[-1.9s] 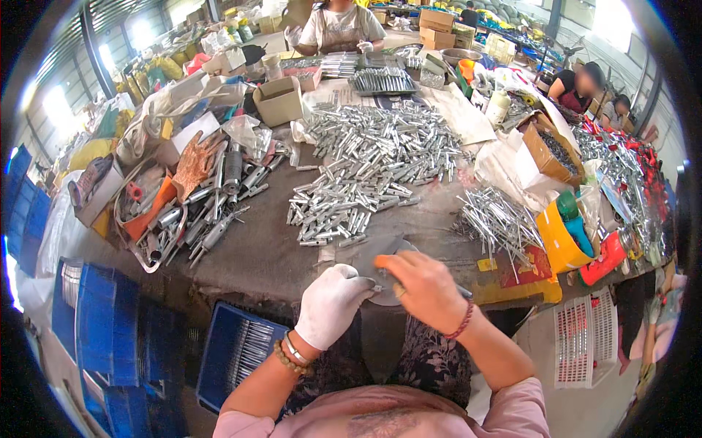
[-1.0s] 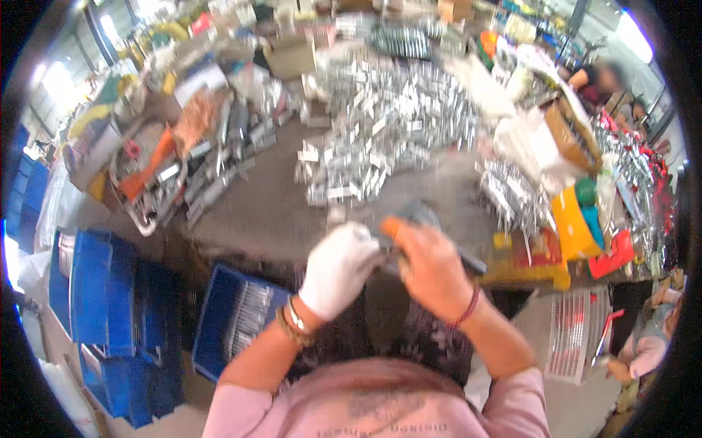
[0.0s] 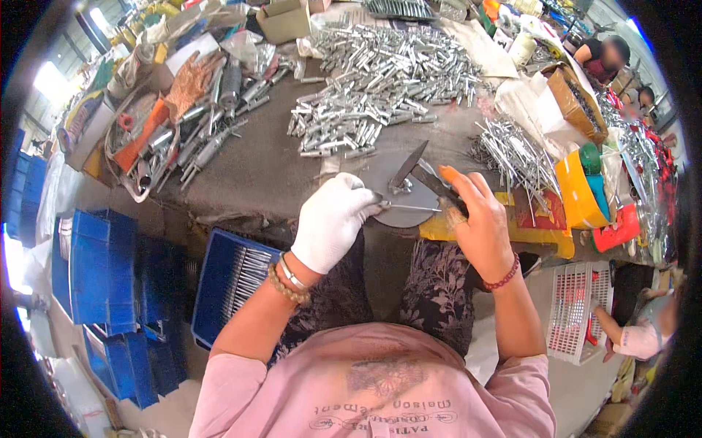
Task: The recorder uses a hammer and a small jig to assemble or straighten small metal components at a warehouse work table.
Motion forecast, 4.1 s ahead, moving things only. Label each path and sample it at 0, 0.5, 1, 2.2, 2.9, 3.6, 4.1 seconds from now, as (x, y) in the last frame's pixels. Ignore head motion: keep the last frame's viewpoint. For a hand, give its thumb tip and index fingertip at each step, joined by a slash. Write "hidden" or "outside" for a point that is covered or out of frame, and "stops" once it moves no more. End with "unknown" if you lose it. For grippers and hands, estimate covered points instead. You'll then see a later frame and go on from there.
hammer: (430, 181) (412, 203) (431, 189) (444, 181) (430, 196) stops
metal sleeve with thin rod attached: (389, 205) (386, 210) (389, 207) (388, 208) (387, 209) (378, 227) (293, 243)
left hand: (372, 212)/(374, 201) (371, 214)/(374, 204) (372, 213)/(375, 202) (374, 215)/(373, 206) (369, 216)/(374, 203) (361, 235)/(356, 210) (291, 250)/(271, 223)
right hand: (450, 210)/(444, 171) (445, 232)/(425, 205) (453, 219)/(439, 184) (454, 215)/(446, 182) (451, 220)/(440, 190) (394, 277)/(396, 262) (391, 289)/(384, 255)

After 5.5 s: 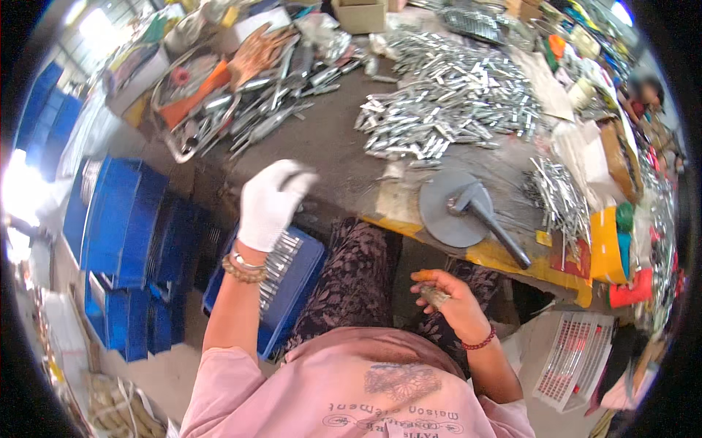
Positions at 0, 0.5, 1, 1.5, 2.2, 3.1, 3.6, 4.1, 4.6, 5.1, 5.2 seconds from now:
silver metal sleeve: hidden hidden (390, 180) (444, 216) (436, 214) (433, 221) (437, 222) (438, 222) stops
thin metal rod: hidden hidden hidden (507, 239) (458, 223) (455, 227) (464, 229) (462, 228) (451, 225) hidden hidden
left hand: (305, 176)/(302, 176) (365, 141)/(362, 124) (376, 191)/(388, 180) (439, 224)/(450, 208) (427, 221)/(433, 208) (427, 226)/(431, 213) stops
right hand: (425, 292)/(414, 277) (480, 285)/(481, 268) (557, 260)/(570, 244) (503, 244)/(508, 235) (475, 240)/(472, 230) (482, 234)/(478, 222) (527, 200)/(528, 192) (486, 221)/(478, 200) (460, 226)/(463, 182) (454, 222)/(448, 196) (456, 219)/(450, 192)

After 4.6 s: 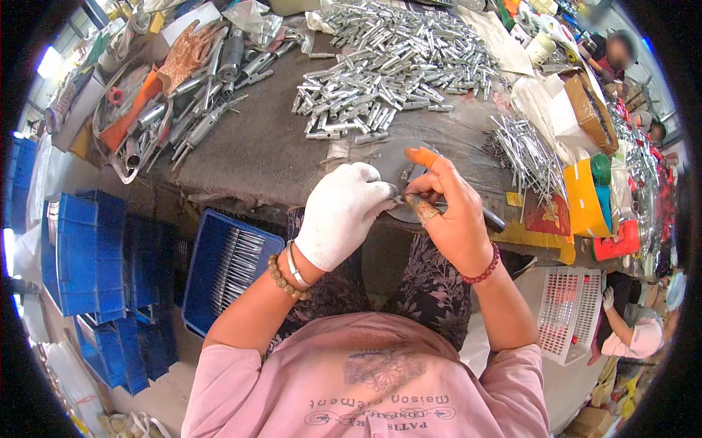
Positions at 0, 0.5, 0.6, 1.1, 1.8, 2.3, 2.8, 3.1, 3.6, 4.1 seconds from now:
silver metal sleeve: (395, 198) (396, 195) (398, 197) (397, 197) (394, 198) (393, 199) (393, 209) (387, 199) (349, 210) (217, 311)
thin metal rod: (408, 201) hidden hidden hidden (414, 200) (420, 204) (412, 225) (398, 234) (364, 260) (232, 321)
left hand: (385, 206)/(387, 195) (386, 205)/(387, 197) (387, 206)/(384, 198) (389, 205)/(386, 196) (382, 205)/(388, 192) (382, 204)/(386, 192) (377, 208)/(386, 195) (367, 217)/(364, 190) (353, 231)/(335, 198) (213, 300)/(208, 297)
right hand: (418, 202)/(413, 155) (409, 200)/(396, 173) (410, 196)/(398, 169) (408, 200)/(394, 168) (462, 229)/(447, 198) (450, 222)/(441, 200) (425, 241)/(425, 221) (401, 260)/(396, 246) (379, 276)/(370, 249) (393, 268)/(379, 254)

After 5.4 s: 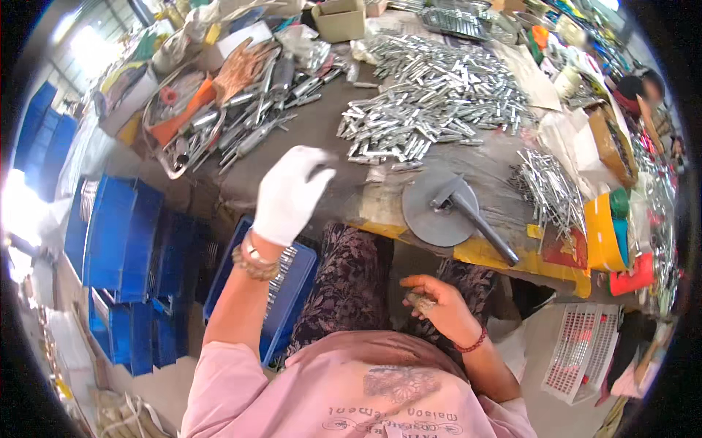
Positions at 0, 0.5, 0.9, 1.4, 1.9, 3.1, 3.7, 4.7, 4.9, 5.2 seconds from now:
silver metal sleeve: hidden (359, 154) (407, 210) (422, 220) stops
thin metal rod: hidden hidden hidden (523, 243) (451, 232) stops
left hand: (328, 172)/(326, 160) (358, 166)/(353, 152) (399, 214)/(398, 204) (422, 230)/(419, 218) (416, 228)/(417, 217) stops
right hand: (412, 298)/(403, 284) (541, 248)/(546, 231) (543, 247)/(535, 234) (536, 253)/(535, 242) (462, 241)/(460, 231) (533, 207)/(532, 193) (526, 204)/(521, 192) (448, 228)/(438, 210) (480, 226)/(477, 192) (485, 254)/(482, 213)

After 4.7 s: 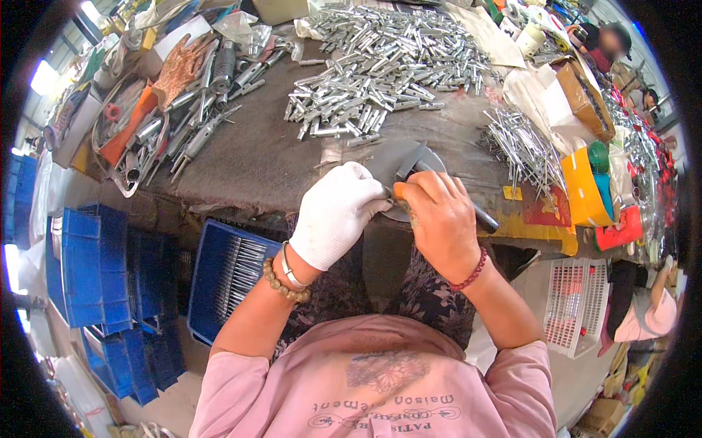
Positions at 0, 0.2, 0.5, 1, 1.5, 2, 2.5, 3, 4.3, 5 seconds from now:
hammer: (427, 171) (437, 180) (446, 193) (439, 189) stops
silver metal sleeve: (388, 199) (392, 200) (391, 201) (388, 201) (386, 195) (364, 215) (215, 294) hidden hidden hidden
thin metal rod: (421, 203) (421, 203) (420, 203) (412, 203) (403, 229) (378, 250) hidden hidden hidden hidden
left hand: (383, 210)/(378, 198) (382, 209)/(379, 197) (379, 208)/(380, 195) (376, 207)/(378, 195) (366, 209)/(366, 187) (365, 232)/(346, 198) (223, 288)/(213, 279) (232, 330)/(229, 332) (326, 141)/(329, 117) (376, 197)/(374, 183)
right hand: (416, 204)/(403, 187) (452, 197)/(443, 162) (461, 226)/(452, 185) (447, 211)/(437, 184) (413, 258)/(414, 238) (385, 284)/(386, 264) (399, 269)/(387, 249) (396, 275)/(384, 264) (404, 286)/(398, 266) (514, 184)/(520, 160)

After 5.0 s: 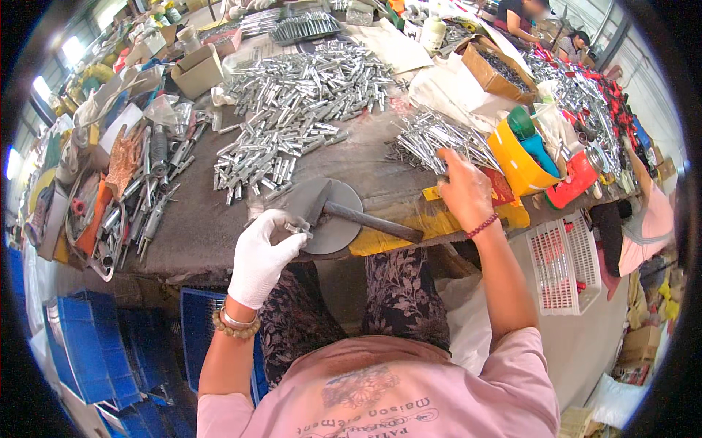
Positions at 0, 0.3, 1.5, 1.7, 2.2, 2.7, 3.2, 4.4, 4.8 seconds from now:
silver metal sleeve: (298, 230) (299, 238) (309, 239) (309, 239) (310, 242) hidden hidden hidden hidden
left hand: (302, 238)/(299, 226) (298, 245)/(291, 238) (303, 246)/(301, 234) (302, 245)/(300, 235) (306, 249)/(303, 238) (316, 245)/(315, 241) (323, 228)/(310, 228) (334, 187)/(324, 178) (329, 190)/(323, 183)
right hand: (443, 182)/(442, 157) (444, 186)/(440, 169) (355, 240)/(344, 233) (352, 240)/(343, 236) (354, 234)/(342, 228) (409, 163)/(404, 148) (399, 156)/(386, 145) (316, 212)/(301, 167) (320, 209)/(308, 163)

